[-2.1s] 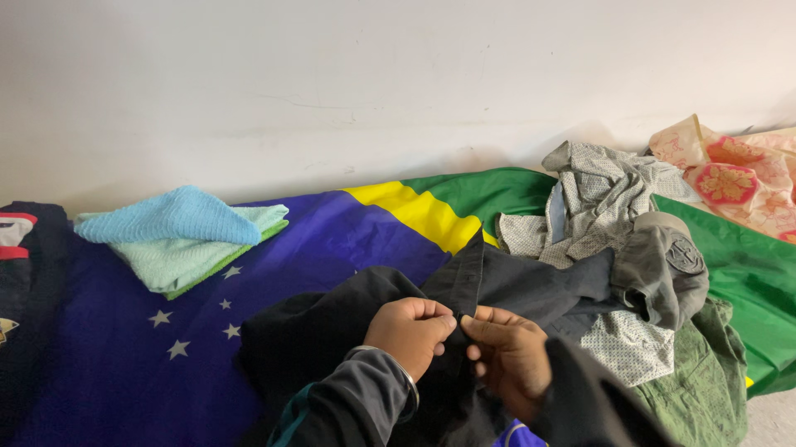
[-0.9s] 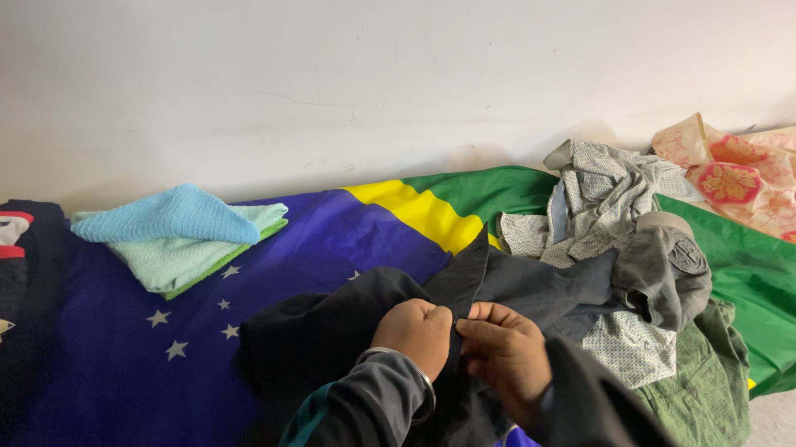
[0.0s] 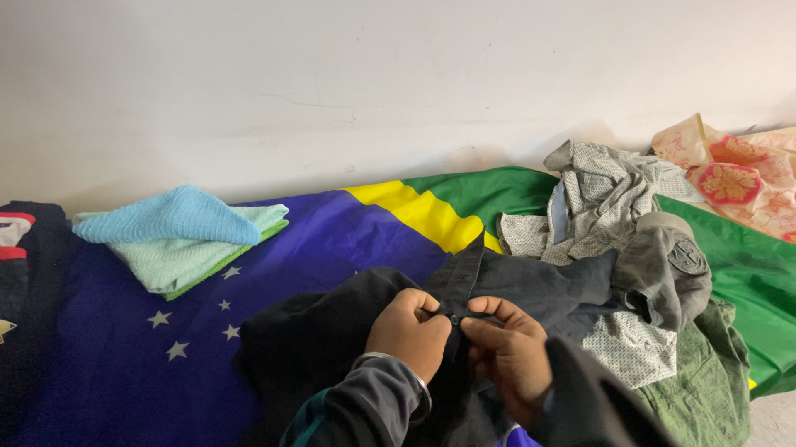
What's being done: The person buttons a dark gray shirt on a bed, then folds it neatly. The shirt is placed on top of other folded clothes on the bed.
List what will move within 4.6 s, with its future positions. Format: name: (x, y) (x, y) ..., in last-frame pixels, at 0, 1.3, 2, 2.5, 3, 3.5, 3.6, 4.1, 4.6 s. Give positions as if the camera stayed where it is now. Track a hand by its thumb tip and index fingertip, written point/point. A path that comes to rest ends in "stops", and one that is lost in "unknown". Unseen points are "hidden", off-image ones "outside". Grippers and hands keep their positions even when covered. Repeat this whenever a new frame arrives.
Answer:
dark gray button-up shirt: (453, 351) (459, 373) (450, 359) (448, 352) (446, 354) (445, 342) (441, 341) (437, 346) (438, 349)
left hand: (440, 323)/(434, 309) (484, 312)/(445, 316) (437, 326)/(431, 335) (439, 342)/(432, 328) (430, 340)/(420, 325) (439, 267)/(436, 238) (434, 264)/(438, 242) (425, 267)/(423, 241) (426, 263)/(430, 253)
right hand: (468, 324)/(471, 308) (462, 336)/(462, 336) (480, 364)/(489, 347) (472, 363)/(473, 350) (472, 350)/(476, 343) (458, 257)/(458, 257) (454, 254)/(455, 250) (450, 270)/(445, 263) (456, 273)/(447, 267)

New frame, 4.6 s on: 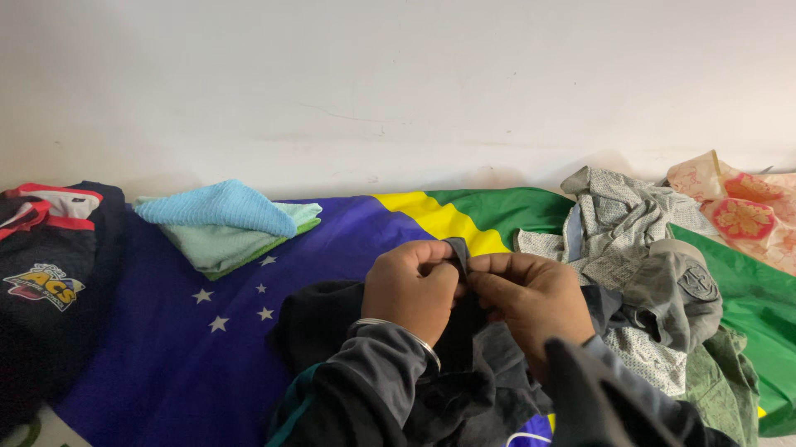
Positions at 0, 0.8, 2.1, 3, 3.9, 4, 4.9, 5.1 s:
dark gray button-up shirt: (455, 348) (461, 348) (456, 361) (453, 360) (452, 359) (450, 361) (439, 366) (442, 362)
left hand: (450, 265)/(453, 257) (482, 281)/(475, 261) (432, 355)/(414, 327) (425, 305)/(421, 290) (430, 296)/(412, 262) (419, 297)/(400, 270) (415, 320)/(401, 298) (423, 324)/(405, 303)
right hand: (476, 277)/(468, 272) (489, 279)/(494, 262) (480, 380)/(495, 337) (529, 338)/(530, 335) (532, 306)/(532, 309) (545, 312)/(538, 305) (452, 360)/(455, 336) (450, 369)/(457, 355)

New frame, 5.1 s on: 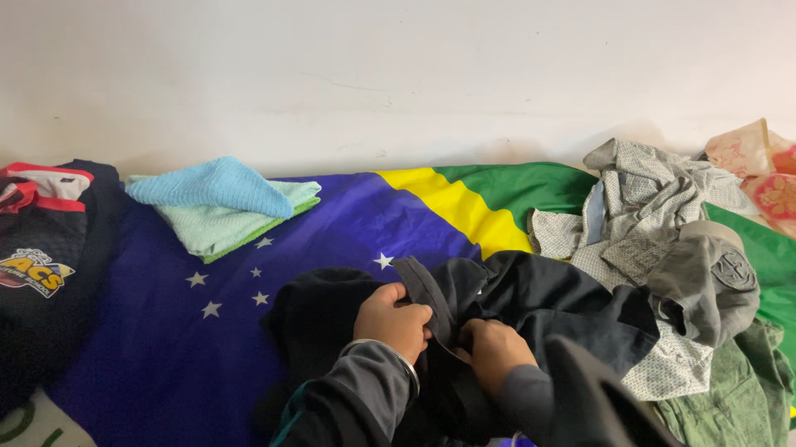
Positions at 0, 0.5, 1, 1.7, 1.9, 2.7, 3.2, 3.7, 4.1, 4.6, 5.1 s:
dark gray button-up shirt: (448, 345) (467, 347) (465, 345) (472, 355) (472, 352) (464, 349) (454, 352) (454, 351) (459, 345) (463, 341) (469, 343)
left hand: (427, 308)/(410, 285) (470, 284)/(454, 278) (461, 274)/(454, 270) (484, 289)/(485, 276) (478, 289)/(484, 287) (462, 304)/(463, 293) (443, 301)/(442, 290) (442, 302)/(445, 296) (445, 307)/(447, 301) (441, 275)/(435, 275) (471, 275)/(467, 274)
right hand: (457, 352)/(465, 338) (477, 288)/(481, 291) (486, 286)/(481, 285) (498, 282)/(498, 275) (502, 281)/(503, 274) (470, 294)/(466, 298) (460, 303)/(458, 306) (459, 313)/(454, 313) (467, 314)/(458, 315) (495, 278)/(495, 290) (491, 276)/(484, 284)

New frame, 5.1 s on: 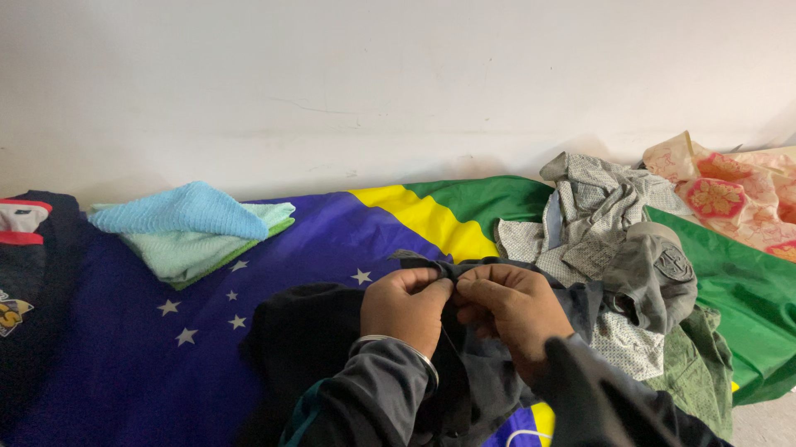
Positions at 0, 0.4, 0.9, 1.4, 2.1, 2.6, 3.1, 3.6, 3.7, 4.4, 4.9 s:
dark gray button-up shirt: (448, 350) (456, 353) (445, 355) (450, 346) (465, 356) (469, 356) (460, 357) (462, 357) (463, 355) (459, 356) (416, 350)
left hand: (445, 284)/(442, 283) (458, 285)/(460, 288) (447, 292)/(449, 287) (432, 273)/(427, 270) (457, 280)/(453, 277) (464, 282)/(460, 275) (458, 276)/(462, 278) (468, 296)/(463, 290) (473, 298)/(469, 287) (468, 280)/(462, 292) (338, 297)/(274, 294)
right hand: (464, 284)/(458, 292) (472, 281)/(466, 290) (463, 284)/(455, 292) (488, 265)/(484, 272) (480, 283)/(474, 287) (484, 273)/(478, 281) (479, 278)/(472, 284) (477, 282)/(469, 289) (478, 286)/(469, 292) (484, 282)/(475, 288) (482, 316)/(529, 279)

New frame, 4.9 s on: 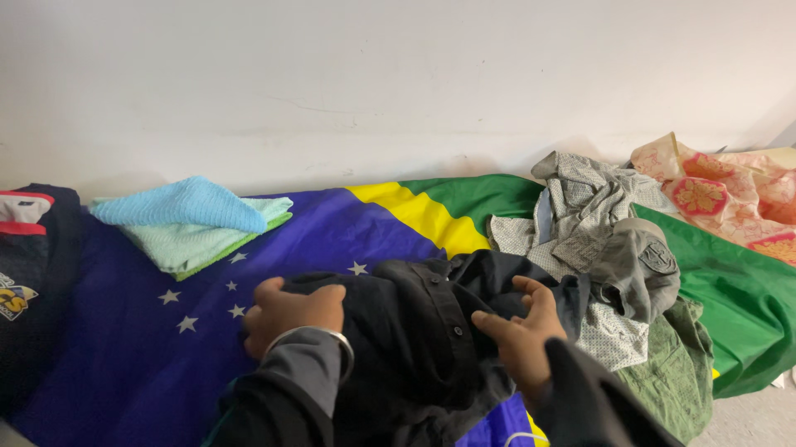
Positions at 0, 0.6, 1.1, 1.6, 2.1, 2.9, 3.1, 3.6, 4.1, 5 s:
dark gray button-up shirt: (410, 341) (418, 342) (475, 382) (487, 437) outside outside outside outside outside outside
left hand: (335, 290)/(272, 288) (361, 375)/(333, 381) (426, 391)/(435, 408) outside outside outside outside outside outside outside
right hand: (475, 309)/(520, 273) (439, 380)/(488, 334) (553, 361)/(544, 369) (542, 411)/(533, 397) outside outside outside outside outside/(524, 420) outside

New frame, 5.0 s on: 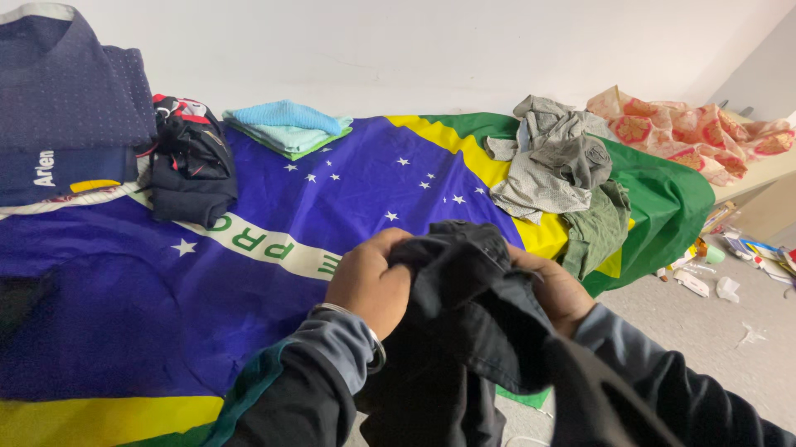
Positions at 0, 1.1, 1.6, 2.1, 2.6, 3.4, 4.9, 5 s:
dark gray button-up shirt: (454, 325) (435, 297) (435, 295) (424, 314) (424, 296) (422, 301) (419, 207) (414, 199)
left hand: (404, 263)/(415, 246) (373, 233)/(369, 251) (363, 219)/(352, 246) (321, 230)/(319, 217) (283, 210)/(290, 188) (309, 239)/(293, 231) (325, 142)/(300, 59) (334, 150)/(296, 68)
right hand: (511, 257)/(486, 250) (513, 243)/(496, 256) (515, 223)/(503, 237) (522, 245)/(535, 247) (522, 271)/(542, 226) (571, 230)/(568, 238) (533, 167)/(585, 100) (524, 159)/(571, 99)

